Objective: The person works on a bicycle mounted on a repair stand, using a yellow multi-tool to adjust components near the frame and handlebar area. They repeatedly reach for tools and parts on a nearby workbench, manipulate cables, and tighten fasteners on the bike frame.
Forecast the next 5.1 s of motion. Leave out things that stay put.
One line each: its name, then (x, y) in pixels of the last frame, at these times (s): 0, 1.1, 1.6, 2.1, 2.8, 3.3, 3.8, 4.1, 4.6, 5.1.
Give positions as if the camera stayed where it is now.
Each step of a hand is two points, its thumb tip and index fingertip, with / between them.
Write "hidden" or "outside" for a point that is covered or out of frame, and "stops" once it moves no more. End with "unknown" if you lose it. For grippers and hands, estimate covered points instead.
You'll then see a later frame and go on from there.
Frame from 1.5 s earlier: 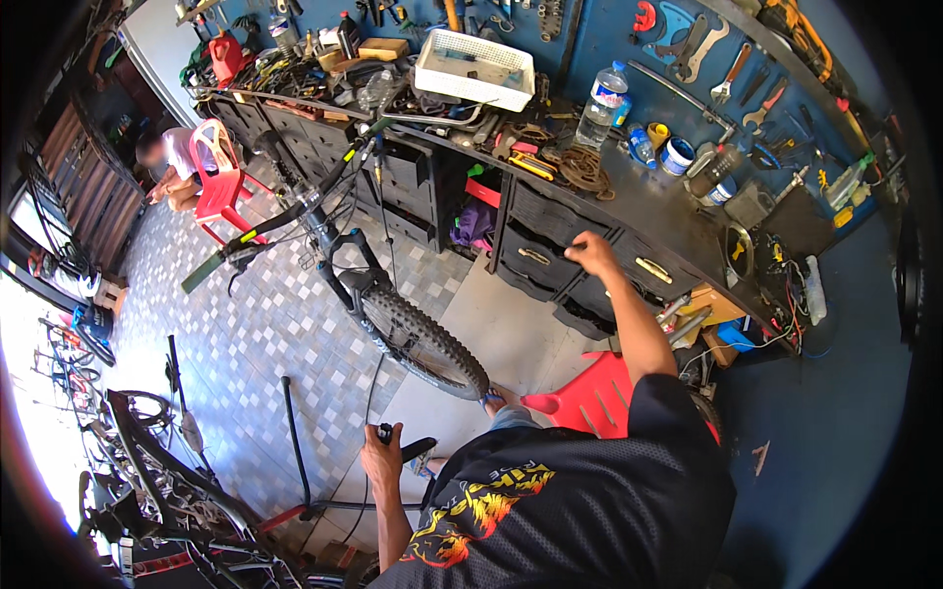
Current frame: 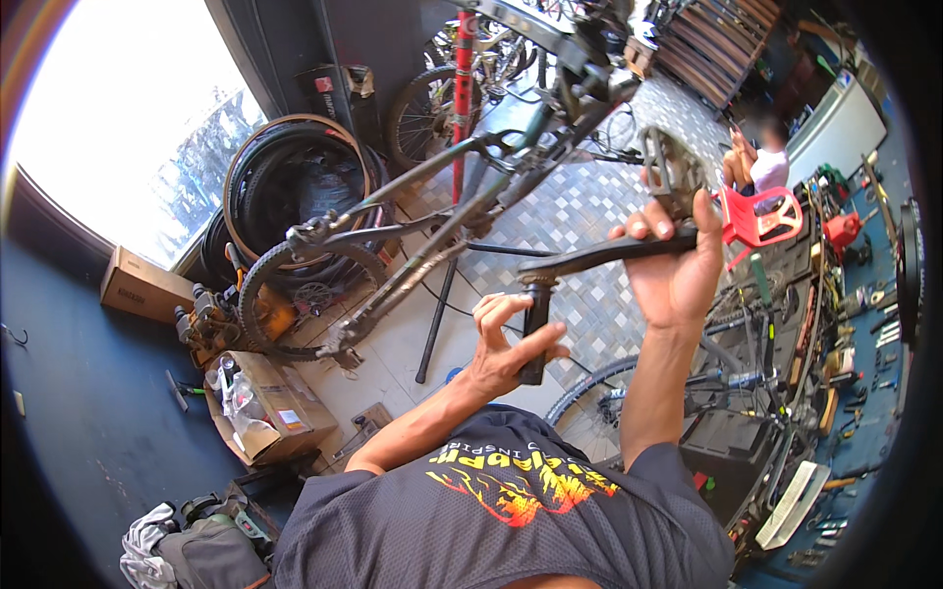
black crank arm with spindle and metal pedal: (607, 253) (405, 163) (412, 158) (392, 141) (273, 81) (469, 96) (671, 441) (650, 496) (662, 511) (666, 543)
left hand: (564, 356)/(551, 329) (446, 276)/(447, 276) (452, 227)/(461, 226) (451, 225)/(474, 228) (426, 328)/(436, 330) (470, 352)/(477, 355) (600, 431)/(614, 436) (617, 470)/(601, 480) (652, 498)/(655, 475) (663, 536)/(677, 515)
right hand: (710, 192)/(652, 170) (385, 152)/(384, 156) (397, 147)/(400, 152) (376, 130)/(379, 135) (248, 42)/(263, 57) (617, 22)/outside (741, 469)/(742, 426) (685, 528)/(691, 507) (641, 555)/(633, 554) (647, 554)/(667, 548)

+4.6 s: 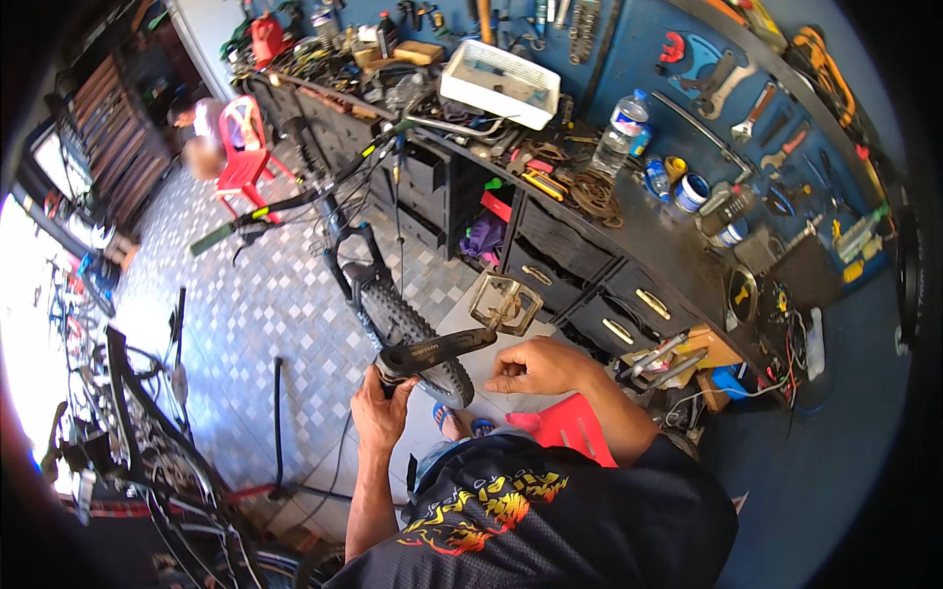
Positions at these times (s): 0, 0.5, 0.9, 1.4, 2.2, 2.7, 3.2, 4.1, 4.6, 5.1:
black crank arm with spindle and metal pedal: (442, 349) (508, 302) (560, 239) (610, 190) (595, 201) hidden hidden hidden hidden hidden
left hand: (416, 378)/(390, 376) (486, 326)/(460, 310) (529, 266)/(522, 231) (504, 262)/(485, 223) (510, 268)/(489, 241) (470, 293)/(449, 283) (414, 441)/(418, 441) (409, 518)/(390, 512) (420, 484)/(401, 474) (431, 501)/(413, 492)
right hand: (489, 386)/(501, 376) (519, 332)/(517, 298) (563, 269)/(557, 244) (610, 212)/(615, 198) (613, 211)/(611, 193) (560, 168)/(557, 149) (400, 332)/(379, 318) (393, 454)/(369, 450) (423, 419)/(402, 411) (417, 441)/(398, 434)

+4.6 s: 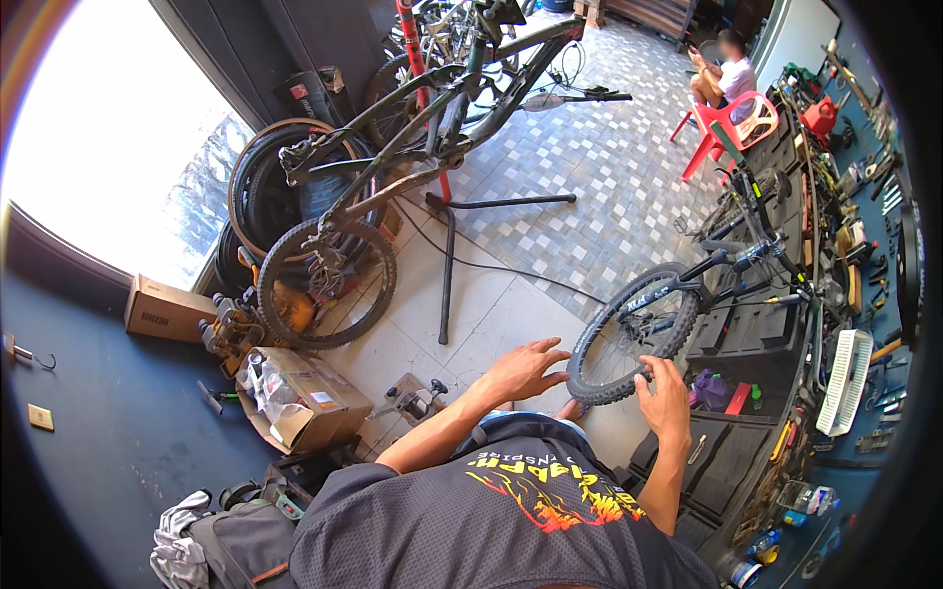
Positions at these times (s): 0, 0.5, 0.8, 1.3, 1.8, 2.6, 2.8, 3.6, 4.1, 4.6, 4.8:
long L-shaped hex key: hidden hidden hidden hidden hidden hidden hidden (458, 295) (361, 186) (289, 140) (288, 143)
left hand: (565, 379)/(566, 356) (537, 389)/(538, 367) (553, 388)/(556, 367) (640, 408)/(651, 394) (705, 440)/(715, 434) (725, 436)/(730, 429) (722, 432)/(731, 421) (481, 323)/(483, 318) (370, 211)/(364, 210) (274, 155)/(273, 151) (275, 155)/(274, 151)
right hand: (641, 379)/(646, 358) (623, 376)/(626, 357) (635, 373)/(639, 354) (737, 428)/(743, 419) (779, 522)/(786, 523) unknown

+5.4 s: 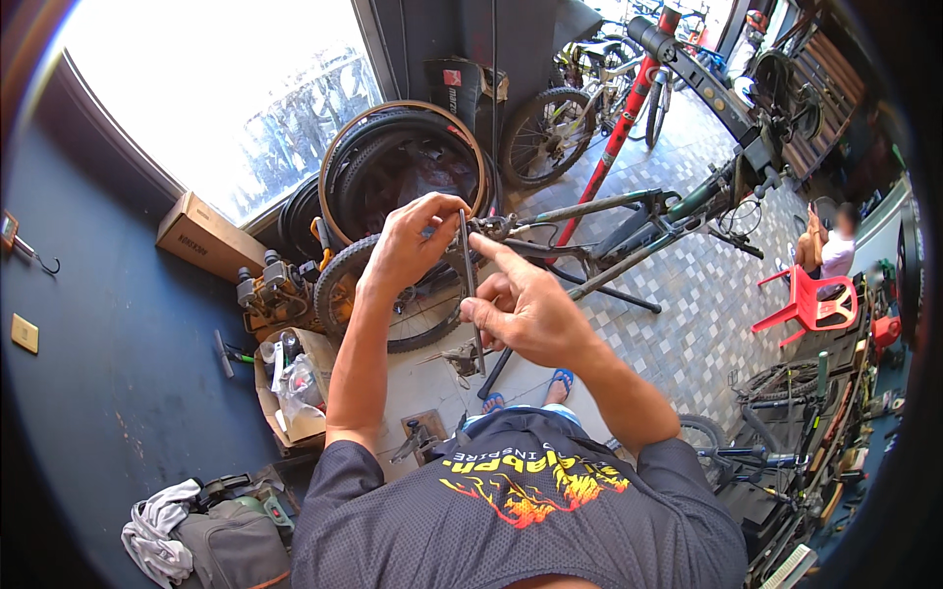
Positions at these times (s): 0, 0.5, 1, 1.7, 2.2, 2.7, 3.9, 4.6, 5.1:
long L-shaped hex key: (471, 287) (491, 282) (497, 270) (442, 189) (459, 276) (483, 183) (500, 222) (546, 225) (512, 248)
left hand: (457, 218)/(461, 205) (460, 227)/(467, 218) (462, 240)/(464, 230) (463, 239)/(469, 236) (471, 232)/(480, 230) (469, 236)/(479, 233) (461, 214)/(466, 207) (519, 204)/(519, 193) (512, 202)/(516, 196)
right hand: (471, 304)/(476, 246) (485, 281)/(461, 265) (506, 286)/(485, 283) (441, 156)/(416, 152) (441, 383)/(458, 356) (510, 146)/(497, 139) (525, 242)/(521, 228) (562, 250)/(562, 243) (525, 278)/(518, 258)

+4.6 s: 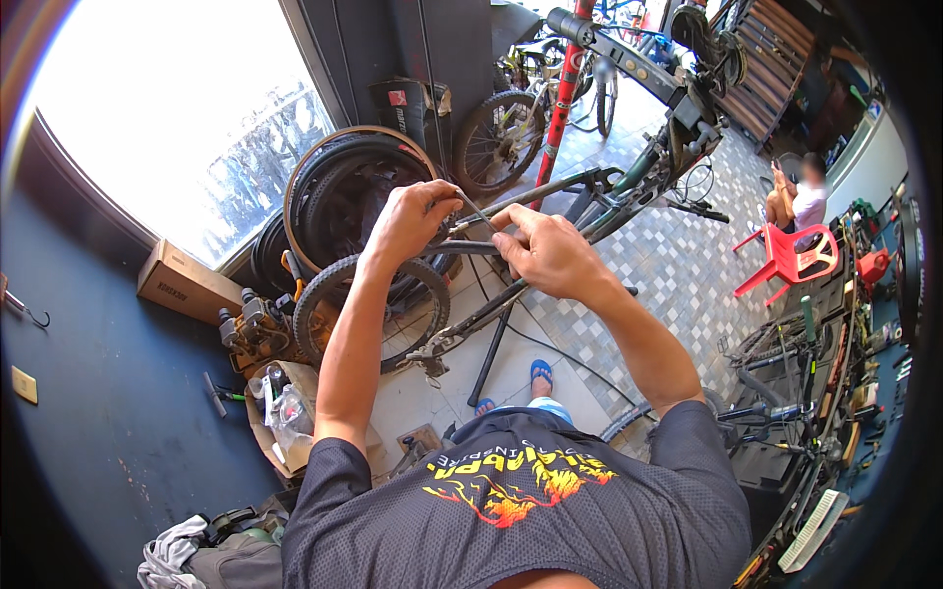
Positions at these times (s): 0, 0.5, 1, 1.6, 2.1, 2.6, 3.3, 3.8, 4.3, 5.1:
long L-shaped hex key: (483, 218) (454, 244) (416, 259) (444, 276) (492, 206) (442, 206) (364, 209) (472, 197) (459, 184) (482, 167)
left hand: (457, 203)/(456, 193) (450, 202)/(454, 197) (453, 212)/(455, 209) (450, 228)/(458, 219) (448, 228)/(446, 220) (439, 233)/(443, 232) (449, 224)/(438, 222) (463, 217)/(454, 214) (454, 221)/(440, 214) (457, 222)/(452, 203)
right hand: (499, 238)/(500, 232) (465, 268)/(460, 252) (409, 285)/(384, 288) (416, 336)/(422, 316) (537, 204)/(538, 217) (335, 253)/(345, 244) (419, 212)/(417, 200) (480, 204)/(488, 196) (481, 186)/(482, 173) (509, 165)/(506, 158)

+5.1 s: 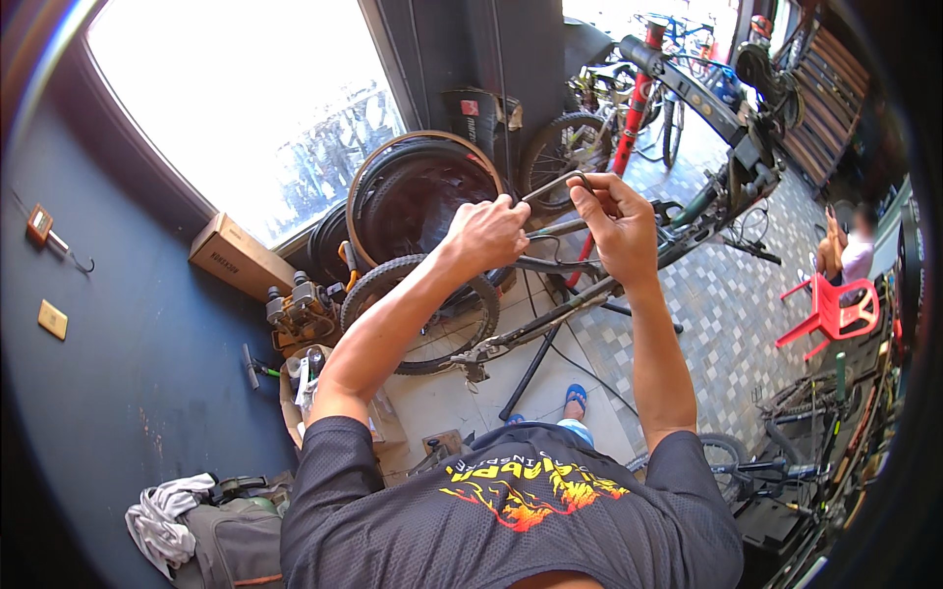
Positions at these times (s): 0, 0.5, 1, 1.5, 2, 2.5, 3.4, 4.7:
long L-shaped hex key: (548, 187) (542, 195) (540, 199) (545, 197) (538, 190) (503, 175) (467, 158) (465, 180)
left hand: (518, 237)/(515, 218) (522, 231)/(515, 211) (518, 235)/(515, 215) (515, 234)/(512, 215) (515, 216)/(496, 214) (415, 204)/(423, 213) (471, 222)/(471, 213) (481, 216)/(472, 210)
right hand: (574, 188)/(571, 181) (564, 197)/(561, 191) (564, 200)/(562, 196) (566, 200)/(563, 199) (565, 190)/(558, 187) (495, 173)/(496, 152) (451, 188)/(455, 169) (441, 192)/(449, 181)

